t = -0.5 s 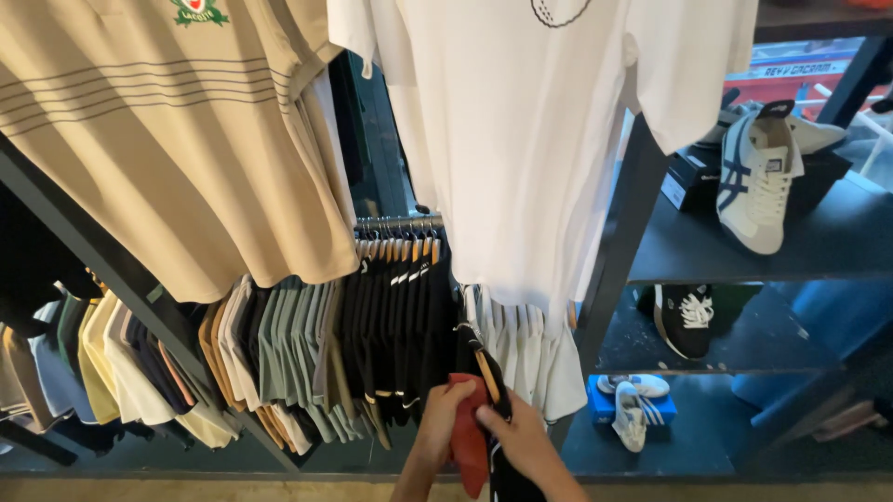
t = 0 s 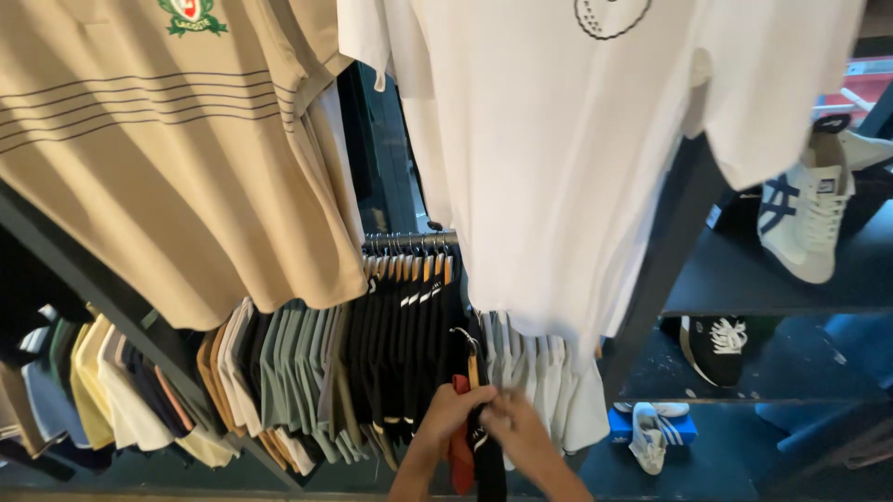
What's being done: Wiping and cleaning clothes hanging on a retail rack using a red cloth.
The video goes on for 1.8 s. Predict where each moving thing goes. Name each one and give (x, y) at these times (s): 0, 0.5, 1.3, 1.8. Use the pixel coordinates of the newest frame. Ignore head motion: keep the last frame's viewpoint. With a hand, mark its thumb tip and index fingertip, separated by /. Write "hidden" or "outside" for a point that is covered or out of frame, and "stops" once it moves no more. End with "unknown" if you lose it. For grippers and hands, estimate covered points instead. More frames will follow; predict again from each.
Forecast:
red cloth: (459, 446) (447, 396) (451, 354) (444, 330)
black shirt on wooden hanger: (487, 457) (466, 389) (465, 358) (457, 348)
white T-shirt with round print: (558, 160) (572, 162) (596, 187) (601, 203)
left hand: (488, 391)/(486, 406) (478, 355)/(468, 368) (472, 311)/(459, 326) (470, 287)/(452, 296)
right hand: (488, 412)/(490, 393) (436, 290)/(437, 296) (482, 238)/(489, 231) (481, 309)/(485, 306)

